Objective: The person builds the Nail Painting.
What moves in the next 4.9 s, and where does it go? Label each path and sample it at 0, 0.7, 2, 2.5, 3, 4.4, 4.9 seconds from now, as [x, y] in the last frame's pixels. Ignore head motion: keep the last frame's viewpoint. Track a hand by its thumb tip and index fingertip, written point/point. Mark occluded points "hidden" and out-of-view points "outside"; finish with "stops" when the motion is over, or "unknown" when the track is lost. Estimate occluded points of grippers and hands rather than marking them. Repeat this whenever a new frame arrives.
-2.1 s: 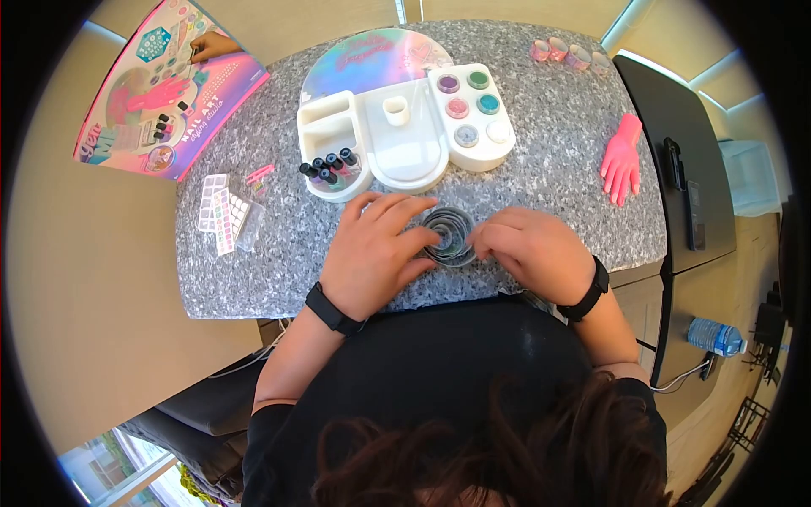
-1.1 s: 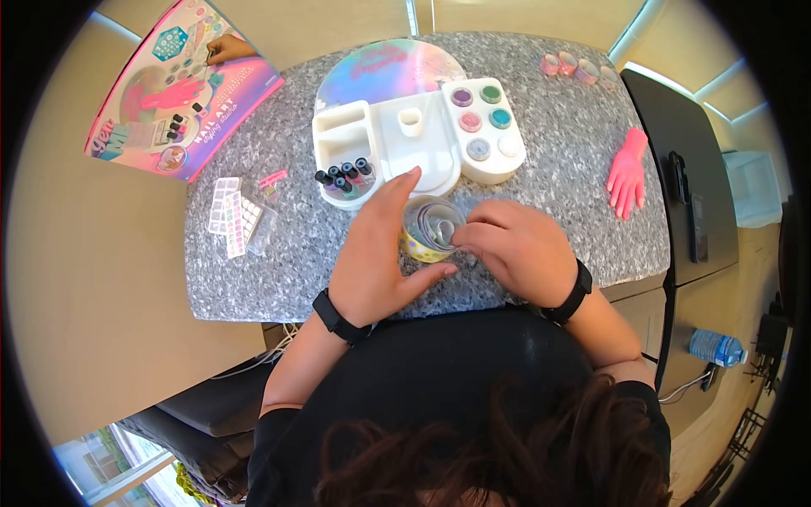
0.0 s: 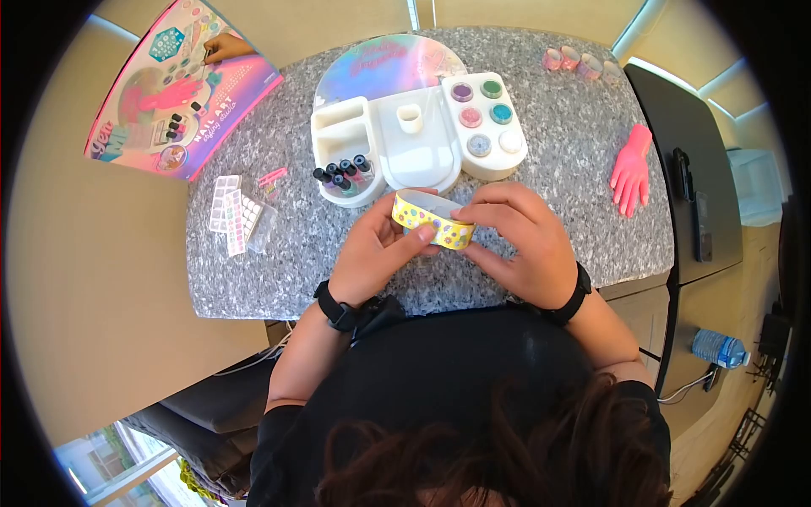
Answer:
yellow patterned nail foil roll: [432, 221] [439, 236] [447, 229] [446, 218] [443, 210] [313, 128] [331, 147]
left hand: [429, 224]/[428, 188] [440, 236]/[445, 222] [449, 233]/[439, 202] [440, 218]/[437, 193] [419, 202]/[417, 168] [312, 140]/[298, 104] [306, 150]/[330, 120]
right hand: [468, 244]/[461, 211] [460, 250]/[453, 212] [465, 237]/[458, 211] [469, 225]/[461, 200] [475, 223]/[469, 210] [474, 223]/[458, 203] [498, 219]/[483, 202]

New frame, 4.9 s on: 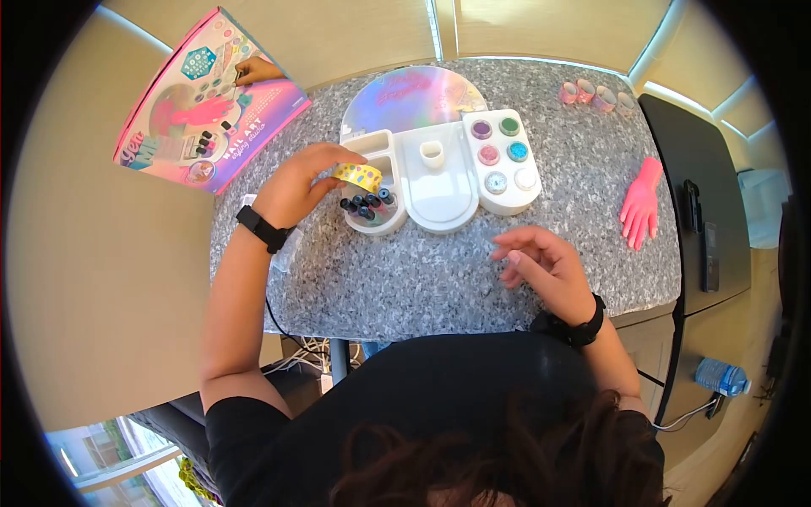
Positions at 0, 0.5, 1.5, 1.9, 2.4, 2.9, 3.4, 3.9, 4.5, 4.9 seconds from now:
yellow patterned nail foil roll: [357, 177] [355, 189] [347, 186] [345, 189] [347, 183] [353, 176] [362, 184] [352, 176] stops
left hand: [333, 178]/[357, 153] [338, 179]/[358, 172] [330, 197]/[350, 175] [325, 191]/[366, 166] [325, 190]/[366, 167] [343, 176]/[361, 162] [358, 188]/[381, 177] [358, 180]/[368, 170] [363, 187]/[375, 181] [365, 185]/[370, 182]
right hand: [510, 254]/[497, 237] [518, 258]/[506, 241] [525, 259]/[512, 245] [524, 261]/[512, 245] stops

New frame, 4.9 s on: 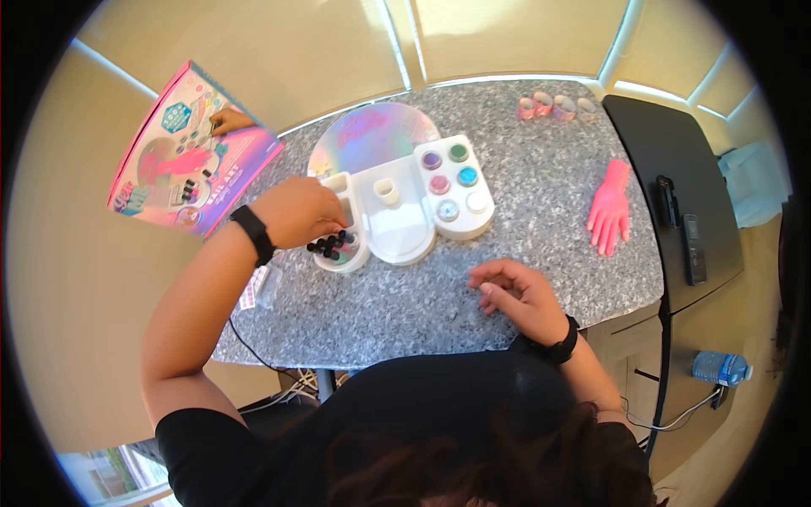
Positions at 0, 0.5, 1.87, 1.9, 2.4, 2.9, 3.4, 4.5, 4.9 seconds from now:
pink patterned nail foil roll: [526, 109] [526, 109] [449, 288] [450, 288] [451, 291] [448, 286] [450, 280] stops
pink patterned nail foil roll: [542, 104] [542, 104] [455, 274] [455, 275] [448, 298] [449, 289] [452, 285] stops
left hand: [331, 224]/[335, 221] [373, 310]/[392, 270] [431, 300]/[441, 275] [431, 298]/[440, 276] [436, 306]/[440, 294] [427, 298]/[425, 289] [432, 296]/[435, 285] [443, 305]/[445, 301] [430, 302]/[432, 296]
right hand: [485, 288]/[473, 272] [534, 131]/[528, 115] [477, 295]/[460, 279] [475, 298]/[458, 283] [471, 312]/[459, 302] [476, 300]/[472, 296] [474, 298]/[467, 290] [463, 308]/[471, 292] [472, 300]/[471, 283]

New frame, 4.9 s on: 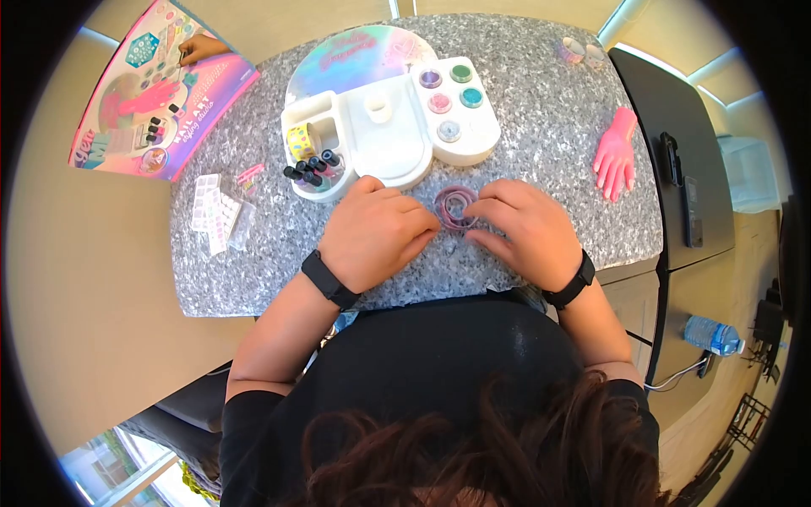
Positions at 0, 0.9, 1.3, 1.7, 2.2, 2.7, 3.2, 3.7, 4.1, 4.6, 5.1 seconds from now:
pink patterned nail foil roll: [456, 208] [458, 204] [451, 209] [452, 210] [452, 210] [450, 209] [440, 210] [440, 210] [436, 208] [440, 209] [442, 205]
lilac patterned nail foil roll: [572, 51] [572, 51] [572, 51] [572, 51] [551, 76] [490, 201] [449, 216] [439, 206] [452, 202] [458, 202] hidden
pale patterned nail foil roll: [594, 56] [594, 56] [594, 56] [592, 58] [579, 81] [557, 117] [519, 177] [517, 178] [509, 180] [500, 182] [467, 197]
left hand: [428, 233]/[430, 226] [435, 228]/[429, 223] [441, 231]/[419, 226] [423, 225]/[409, 220] [409, 212]/[410, 207] [428, 219]/[436, 205] [420, 233]/[424, 215] [405, 226]/[402, 212] [416, 240]/[420, 209] [438, 239]/[453, 212] [435, 231]/[446, 205]
right hand: [476, 232]/[477, 212] [461, 230]/[463, 225] [471, 230]/[469, 213] [586, 61]/[583, 46] [564, 86]/[566, 79] [520, 215]/[510, 209] [494, 224]/[485, 218] [481, 220]/[479, 210] [498, 214]/[495, 192] [505, 205]/[508, 191] [474, 217]/[474, 200]

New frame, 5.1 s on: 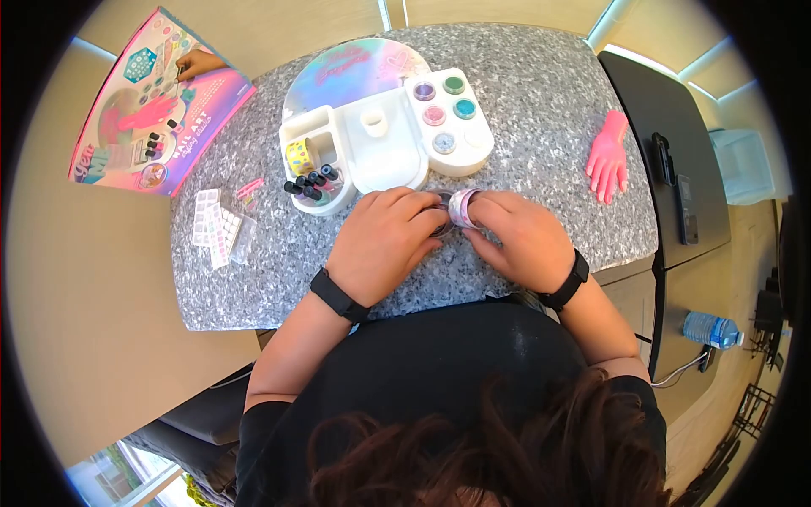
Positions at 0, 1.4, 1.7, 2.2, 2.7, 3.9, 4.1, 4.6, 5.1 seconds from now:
pink patterned nail foil roll: [440, 215] [431, 221] [431, 221] [430, 209] [432, 224] [430, 230] [432, 231] [432, 231] [424, 227]
pale patterned nail foil roll: [464, 208] [431, 221] [433, 220] hidden hidden hidden hidden hidden hidden
left hand: [433, 241]/[443, 216] [391, 238]/[401, 229] [396, 238]/[405, 222] [415, 240]/[419, 199] [415, 219]/[423, 198] [425, 218]/[413, 207] [425, 221]/[421, 207] [427, 224]/[427, 209] [407, 215]/[406, 201]
right hand: [471, 227]/[471, 210] [464, 247]/[465, 237] [462, 246]/[461, 236] [465, 226]/[453, 209] [465, 230]/[457, 226] [462, 236]/[453, 232] [462, 236]/[453, 231] [463, 235]/[454, 229] [440, 245]/[428, 197]

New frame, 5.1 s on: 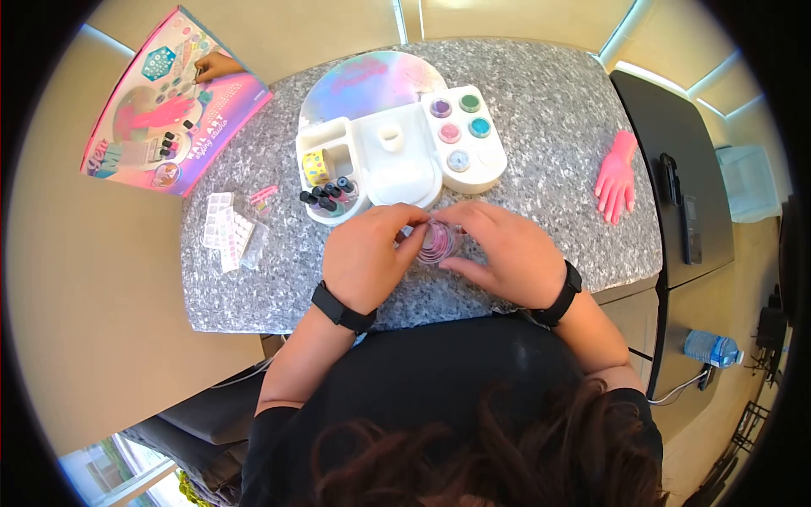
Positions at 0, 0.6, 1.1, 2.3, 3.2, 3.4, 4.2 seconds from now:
pink patterned nail foil roll: [436, 242] [385, 202] [341, 145] [431, 204] stops
white nail art station with holographic lid: [394, 148] [394, 148] [394, 148] [453, 168] [459, 177] stops
white sheet of pale pink press-on nails: [217, 215] [217, 215] [217, 215] [221, 212] [347, 172] [374, 170] [373, 166]
left hand: [420, 230]/[420, 216] [345, 209]/[337, 189] [239, 210]/[285, 172] [215, 206]/[200, 204] [318, 185]/[300, 162] [354, 182]/[337, 159] [251, 216]/[218, 201]
right hand: [451, 261]/[441, 214] [390, 210]/[385, 182] [333, 152]/[338, 124] [433, 208]/[408, 168] [492, 237]/[484, 200] stops

